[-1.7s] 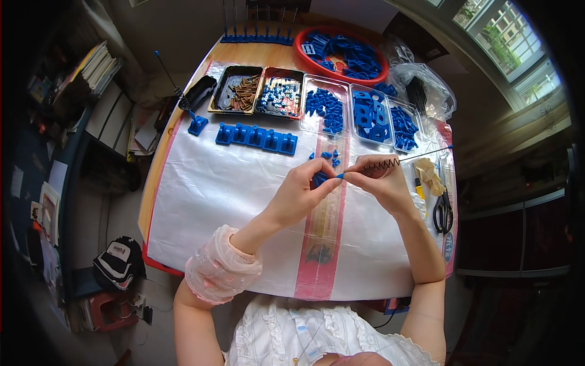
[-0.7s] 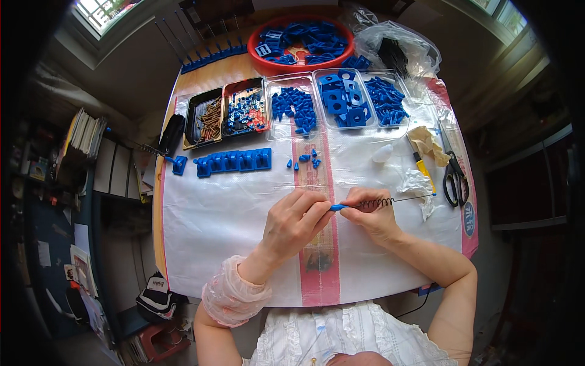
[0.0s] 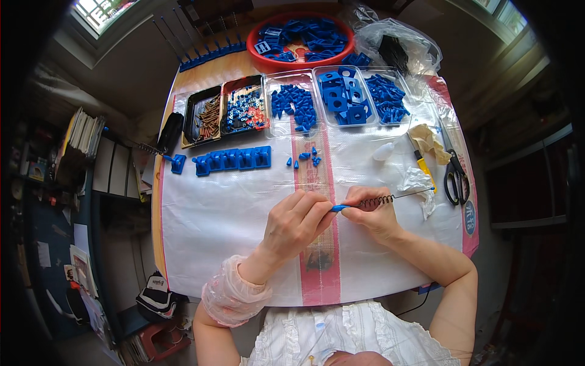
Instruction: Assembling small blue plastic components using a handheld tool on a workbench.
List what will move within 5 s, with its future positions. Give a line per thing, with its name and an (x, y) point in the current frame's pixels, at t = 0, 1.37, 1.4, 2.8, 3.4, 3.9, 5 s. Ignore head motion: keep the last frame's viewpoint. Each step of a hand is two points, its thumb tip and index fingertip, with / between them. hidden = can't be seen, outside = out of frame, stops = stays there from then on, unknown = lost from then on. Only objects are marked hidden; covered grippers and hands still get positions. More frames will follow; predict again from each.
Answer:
black coiled wire antenna with blue tip: (381, 200) (381, 196) (381, 196) (379, 187) (378, 187) (378, 187) (380, 199)
blue plastic antenna base: (335, 209) (320, 211) (320, 211) (317, 218) (318, 228) (317, 223) (314, 212)
left hand: (332, 211)/(329, 207) (333, 211)/(328, 203) (333, 211)/(330, 201) (333, 211)/(332, 218) (335, 210)/(332, 224) (337, 218)/(332, 225) (330, 212)/(329, 206)

